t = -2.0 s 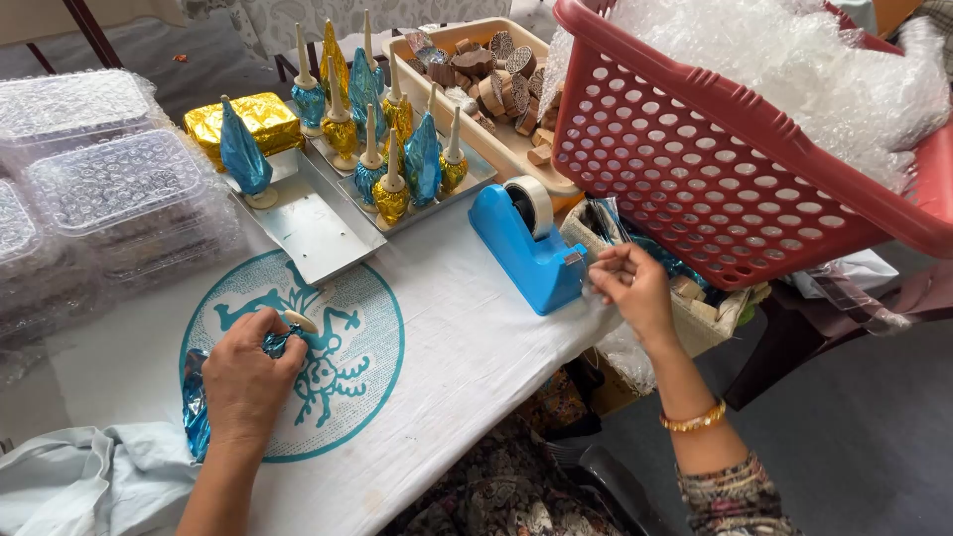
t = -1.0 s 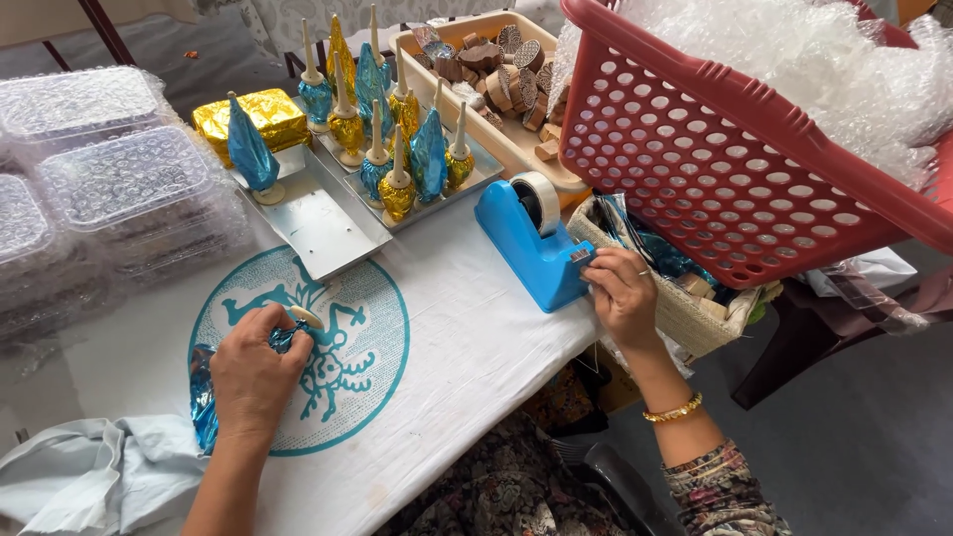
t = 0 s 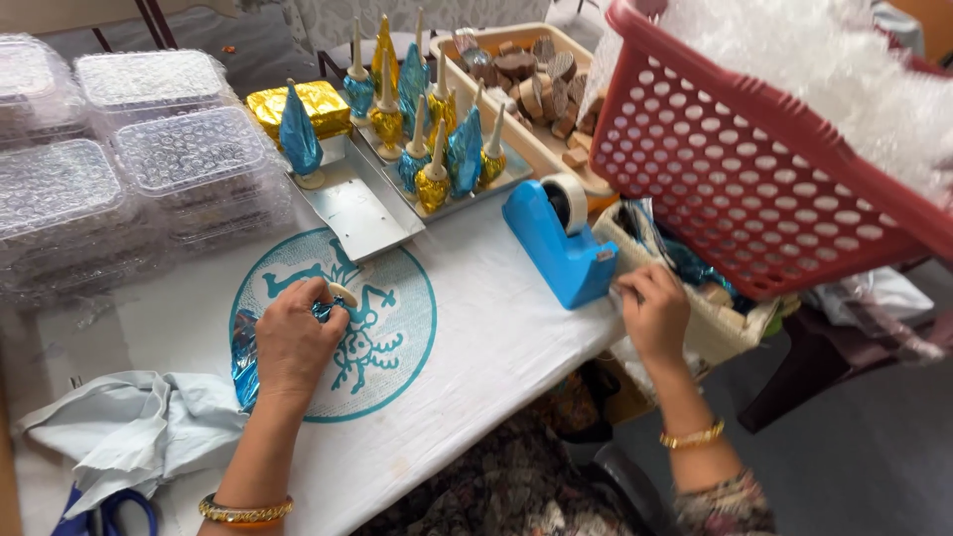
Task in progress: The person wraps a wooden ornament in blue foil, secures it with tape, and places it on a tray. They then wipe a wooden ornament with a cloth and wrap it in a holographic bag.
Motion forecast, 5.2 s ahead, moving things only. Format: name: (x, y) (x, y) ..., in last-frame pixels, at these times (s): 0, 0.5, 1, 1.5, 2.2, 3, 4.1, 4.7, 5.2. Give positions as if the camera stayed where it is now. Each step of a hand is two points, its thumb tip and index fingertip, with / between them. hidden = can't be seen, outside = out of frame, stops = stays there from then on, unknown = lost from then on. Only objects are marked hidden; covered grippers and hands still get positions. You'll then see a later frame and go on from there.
wooden ornament wrapped in blue foil: (319, 310) (311, 323) (311, 321) (309, 323) (309, 321) (307, 318) (307, 295) (315, 286) (311, 299)
piece of clear tape: (615, 295) (351, 285) hidden hidden hidden hidden hidden hidden hidden
left hand: (338, 307)/(329, 310) (333, 317)/(323, 316) (331, 316)/(319, 304) (334, 316)/(320, 309) (330, 318)/(322, 313) (333, 318)/(322, 311) (261, 352)/(247, 309) (338, 301)/(311, 274) (255, 280)/(257, 242)
right hand: (613, 289)/(616, 288) (363, 289)/(367, 284) (321, 299)/(328, 297) (330, 305)/(330, 306) (381, 325)/(337, 317) (372, 341)/(351, 325) (348, 299)/(332, 285) (333, 322)/(319, 265) (327, 332)/(317, 289)

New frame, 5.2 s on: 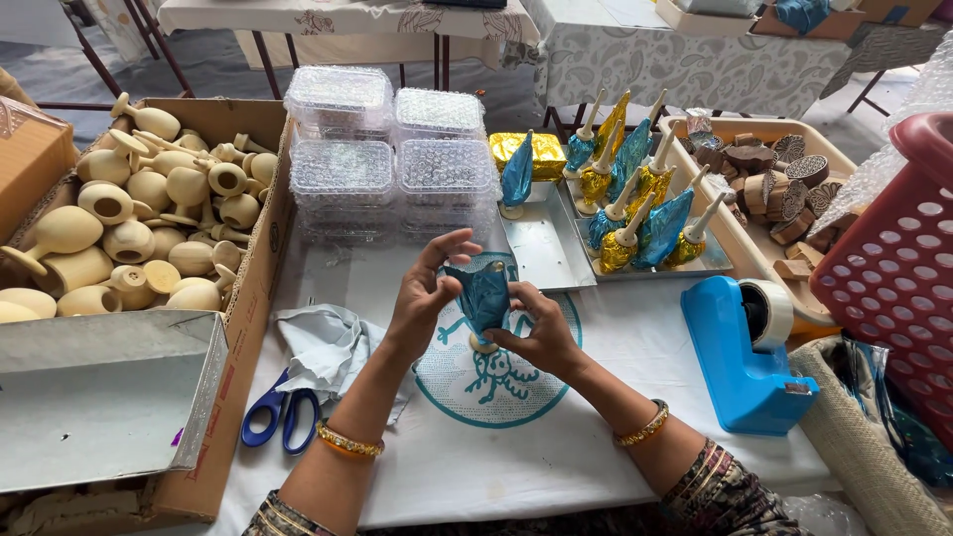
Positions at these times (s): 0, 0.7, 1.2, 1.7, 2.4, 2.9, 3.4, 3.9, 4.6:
wooden ornament wrapped in blue foil: (485, 302) (480, 304) (475, 304) (475, 301) (473, 313) (470, 311) (465, 309) (459, 315) (466, 306)
left hand: (455, 271)/(465, 242) (488, 273)/(484, 272) (485, 265)/(484, 267) (486, 267)/(482, 269) (487, 272)/(486, 258) (481, 264)/(481, 268) (480, 263)/(476, 270) (477, 265)/(466, 268) (475, 266)/(469, 250)
right hand: (485, 335)/(491, 296) (500, 295)/(510, 251) (486, 285)/(487, 261) (489, 262)/(488, 258) (497, 270)/(494, 258) (491, 275)/(488, 269) (486, 279)/(488, 256) (483, 281)/(483, 268) (481, 277)/(482, 270)

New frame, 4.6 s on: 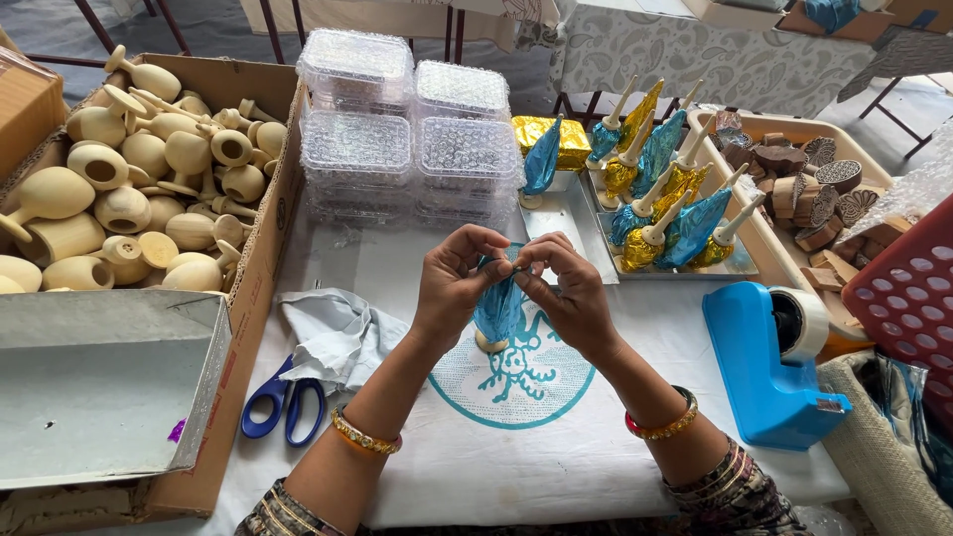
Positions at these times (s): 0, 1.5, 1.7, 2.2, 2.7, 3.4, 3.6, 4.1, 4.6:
left hand: (510, 266)/(505, 248) (499, 261)/(489, 234) (489, 258)/(497, 253) (497, 267)/(504, 262) (503, 261)/(505, 264) (504, 267)/(513, 267) (510, 267)/(510, 263) (511, 261)/(526, 260) (487, 247)/(490, 251)
right hand: (516, 278)/(517, 270) (535, 263)/(532, 253) (538, 261)/(531, 252) (539, 262)/(532, 253) (529, 272)/(523, 265) (533, 265)/(527, 260) (530, 269)/(523, 263) (523, 273)/(518, 265) (532, 265)/(524, 257)

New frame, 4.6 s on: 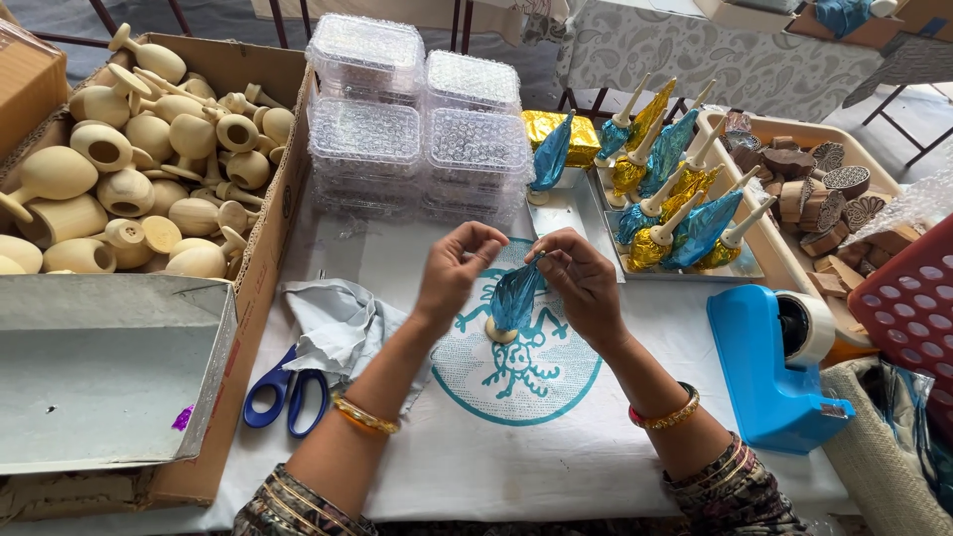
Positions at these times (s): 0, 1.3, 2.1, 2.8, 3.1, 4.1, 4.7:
left hand: (497, 243)/(500, 247) (517, 283)/(525, 286) (517, 277)/(525, 279) (497, 262)/(519, 262) (500, 282)/(501, 280) (500, 273)/(500, 284) (503, 272)/(544, 262)

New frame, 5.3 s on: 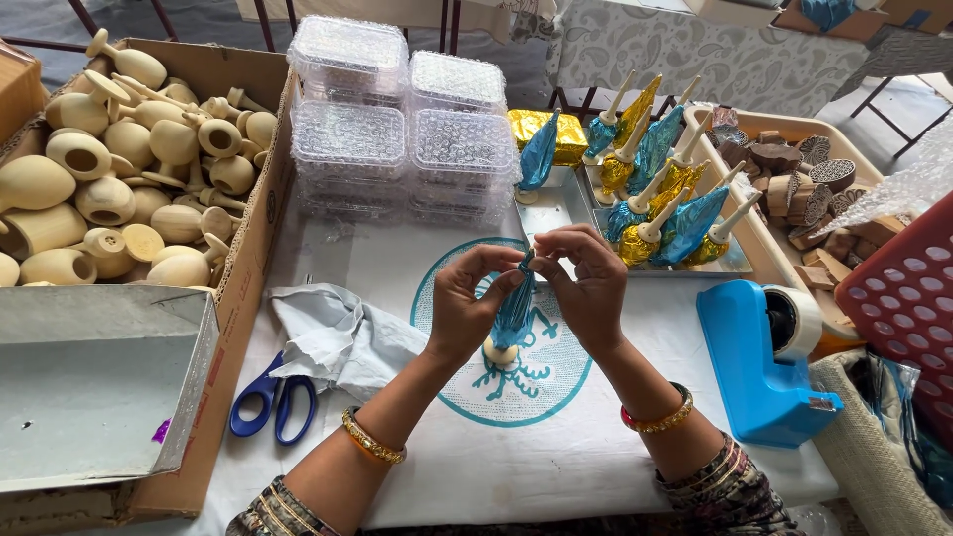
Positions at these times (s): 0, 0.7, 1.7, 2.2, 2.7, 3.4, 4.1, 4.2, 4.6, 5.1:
right hand: (533, 261)/(538, 238) (539, 261)/(533, 253) (535, 274)/(529, 264) (535, 280)/(526, 268) (529, 279)/(524, 273) (529, 274)/(527, 267) (531, 269)/(528, 264) (531, 270)/(527, 265) (528, 276)/(527, 262) (526, 274)/(533, 257)

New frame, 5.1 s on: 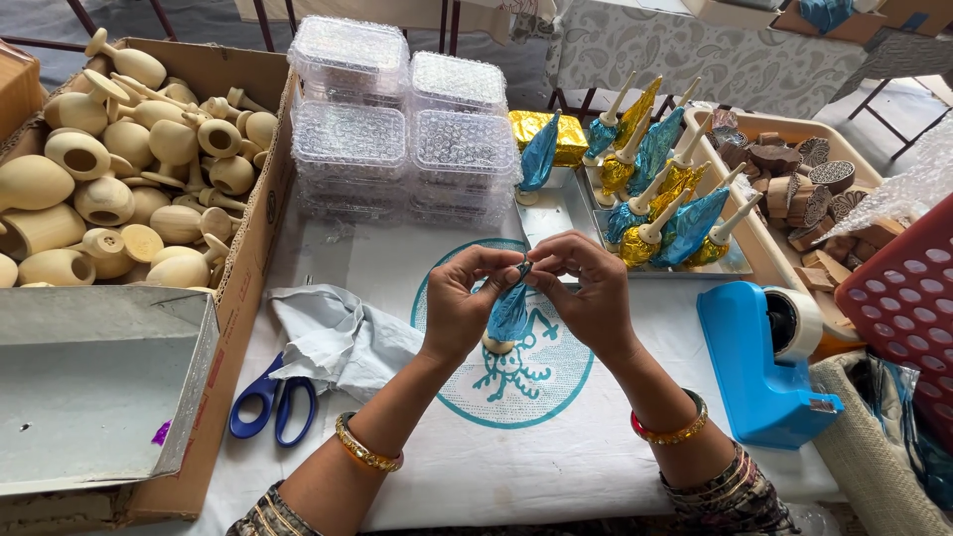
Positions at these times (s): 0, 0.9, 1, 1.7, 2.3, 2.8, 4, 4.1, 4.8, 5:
left hand: (518, 272)/(520, 263) (515, 273)/(518, 273) (514, 273)/(517, 273) (514, 272)/(515, 274) (522, 267)/(511, 272) (520, 268)/(523, 270) (532, 288)/(532, 279) (530, 291)/(531, 280) (514, 284)/(514, 270) (518, 287)/(517, 273)
right hand: (525, 275)/(533, 258) (523, 283)/(529, 269) (522, 284)/(527, 270) (525, 285)/(532, 263) (528, 279)/(534, 258) (534, 273)/(539, 254) (535, 281)/(536, 266) (540, 277)/(542, 253) (807, 416)/(804, 412) (851, 406)/(846, 396)

